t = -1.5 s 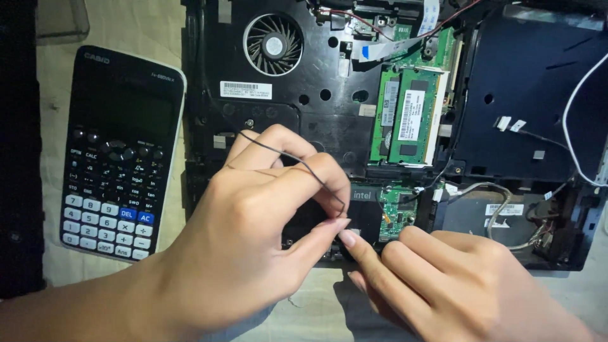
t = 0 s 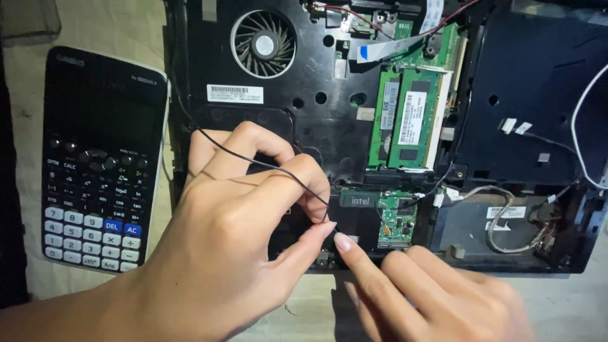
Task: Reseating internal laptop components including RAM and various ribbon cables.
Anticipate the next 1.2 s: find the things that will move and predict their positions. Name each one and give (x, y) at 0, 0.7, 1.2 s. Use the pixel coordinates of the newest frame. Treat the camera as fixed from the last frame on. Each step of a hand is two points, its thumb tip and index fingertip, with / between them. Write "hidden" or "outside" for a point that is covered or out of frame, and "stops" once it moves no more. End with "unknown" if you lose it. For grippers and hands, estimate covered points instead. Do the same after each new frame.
thin black cable: (277, 168) (296, 159) (291, 169)
small white-handled screwdriver: hidden (418, 329) (508, 281)
left hand: (328, 212)/(319, 207) (313, 213)/(317, 201) (304, 208)/(306, 200)
right hand: (354, 270)/(347, 236) (372, 329)/(341, 225) (394, 283)/(353, 219)

